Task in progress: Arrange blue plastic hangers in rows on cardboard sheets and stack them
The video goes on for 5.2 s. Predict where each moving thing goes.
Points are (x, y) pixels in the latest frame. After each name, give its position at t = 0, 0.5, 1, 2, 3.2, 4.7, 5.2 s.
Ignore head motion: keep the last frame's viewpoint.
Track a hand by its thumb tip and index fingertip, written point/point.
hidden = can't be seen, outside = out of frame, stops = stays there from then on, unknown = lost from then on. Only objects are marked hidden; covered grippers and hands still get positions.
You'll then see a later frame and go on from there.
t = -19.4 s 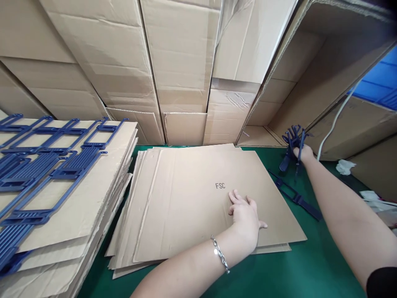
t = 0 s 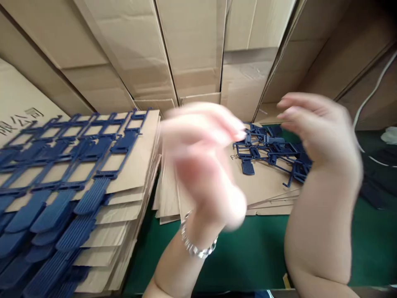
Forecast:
blue plastic hanger: (246, 156) (239, 151) (214, 157) (187, 159) (187, 159) (180, 156) (179, 153)
blue plastic hanger: hidden hidden (238, 146) (230, 138) (218, 170) (212, 170) (205, 163)
right hand: (271, 122)/(268, 113) (244, 151)/(239, 144) (228, 146)/(224, 147) (228, 126)/(236, 132) (221, 146)/(221, 152) (209, 189)/(209, 156) (201, 176)/(204, 154)

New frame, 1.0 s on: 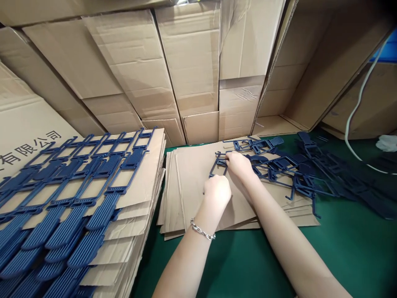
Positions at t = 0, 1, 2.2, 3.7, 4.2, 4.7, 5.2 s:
blue plastic hanger: (217, 170) (191, 172) (191, 172) (185, 170) stops
blue plastic hanger: (239, 159) (229, 154) (221, 182) (215, 183) (209, 176) (204, 172) (201, 168)
left hand: (227, 188)/(224, 187) (195, 182)/(195, 177) (200, 187)/(196, 170) (205, 193)/(195, 170) (194, 179)/(187, 165) (195, 182)/(191, 167) (203, 172)/(199, 161)
right hand: (229, 159)/(226, 160) (227, 142)/(236, 146) (223, 159)/(223, 164) (213, 201)/(212, 168) (205, 189)/(207, 167) (214, 197)/(205, 177) (213, 177)/(208, 165)

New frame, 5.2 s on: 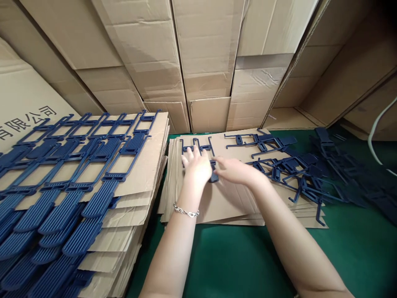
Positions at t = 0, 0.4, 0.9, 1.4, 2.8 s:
left hand: (208, 164)/(204, 151) (271, 227)/(261, 178) (251, 220)/(254, 178) (256, 216)/(250, 174) (256, 186)/(251, 184)
right hand: (218, 169)/(213, 156) (261, 159)/(265, 145) (266, 168)/(266, 158) (265, 162)/(264, 157) unknown

